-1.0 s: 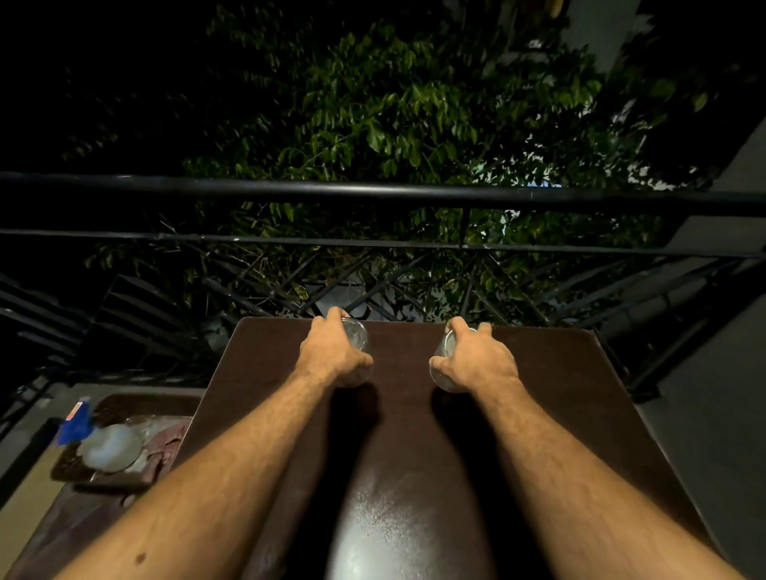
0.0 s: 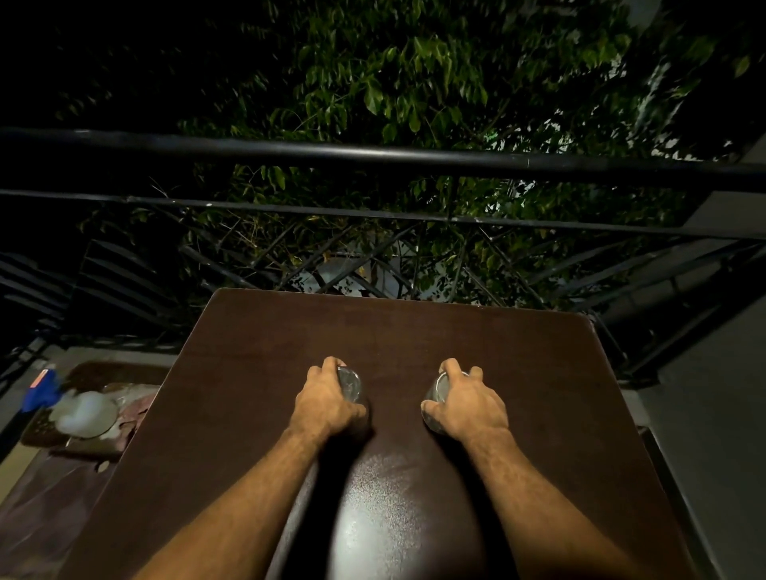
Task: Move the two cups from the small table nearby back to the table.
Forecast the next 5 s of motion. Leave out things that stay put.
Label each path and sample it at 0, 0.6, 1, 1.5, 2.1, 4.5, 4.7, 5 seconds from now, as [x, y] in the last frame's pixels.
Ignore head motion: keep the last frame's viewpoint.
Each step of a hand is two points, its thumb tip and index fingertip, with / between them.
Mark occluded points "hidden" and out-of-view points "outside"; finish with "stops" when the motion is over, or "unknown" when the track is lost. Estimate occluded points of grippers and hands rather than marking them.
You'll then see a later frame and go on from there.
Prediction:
clear patterned glass cup: [345, 396] [337, 400] [336, 401] [336, 402] [337, 402] hidden [324, 396] [351, 382]
clear glass cup: [444, 399] [428, 409] [425, 406] [423, 408] [422, 408] [417, 420] [418, 410] [417, 389]
left hand: [366, 409]/[344, 370] [358, 420]/[337, 378] [356, 419]/[338, 379] [358, 425]/[339, 381] [373, 415]/[346, 371] unknown
right hand: [422, 402]/[442, 374] [402, 417]/[422, 386] [399, 416]/[418, 384] [400, 416]/[418, 383] [388, 396]/[413, 371] [416, 403]/[422, 405] [402, 399]/[417, 398] [399, 382]/[420, 386]

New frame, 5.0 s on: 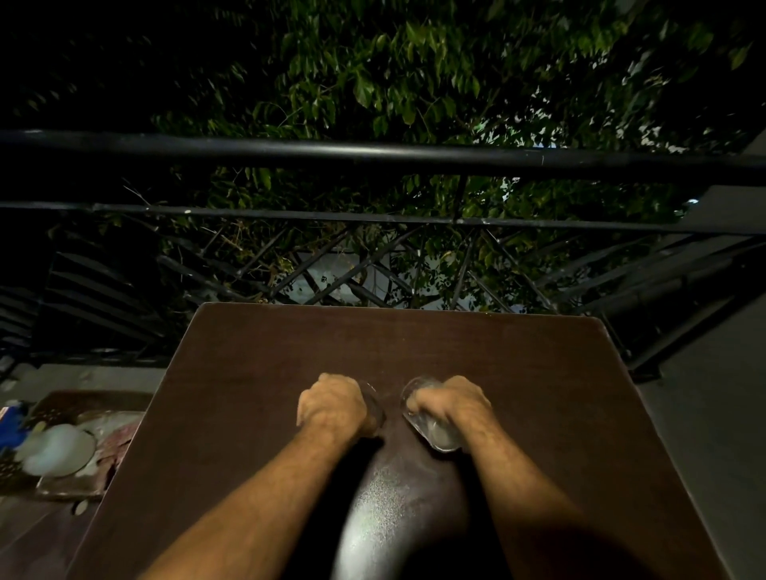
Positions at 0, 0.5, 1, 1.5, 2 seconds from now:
clear patterned glass cup: [358, 410] [350, 395] [349, 401] [351, 417] [350, 422]
clear glass cup: [432, 416] [447, 398] [455, 412] [446, 426] [447, 433]
left hand: [372, 420]/[333, 390] [377, 403]/[331, 373] [373, 429]/[330, 386] [373, 443]/[333, 401] [375, 448]/[335, 406]
right hand: [413, 409]/[435, 412] [428, 399]/[470, 383] [428, 433]/[474, 398] [421, 448]/[467, 412] [419, 455]/[464, 417]

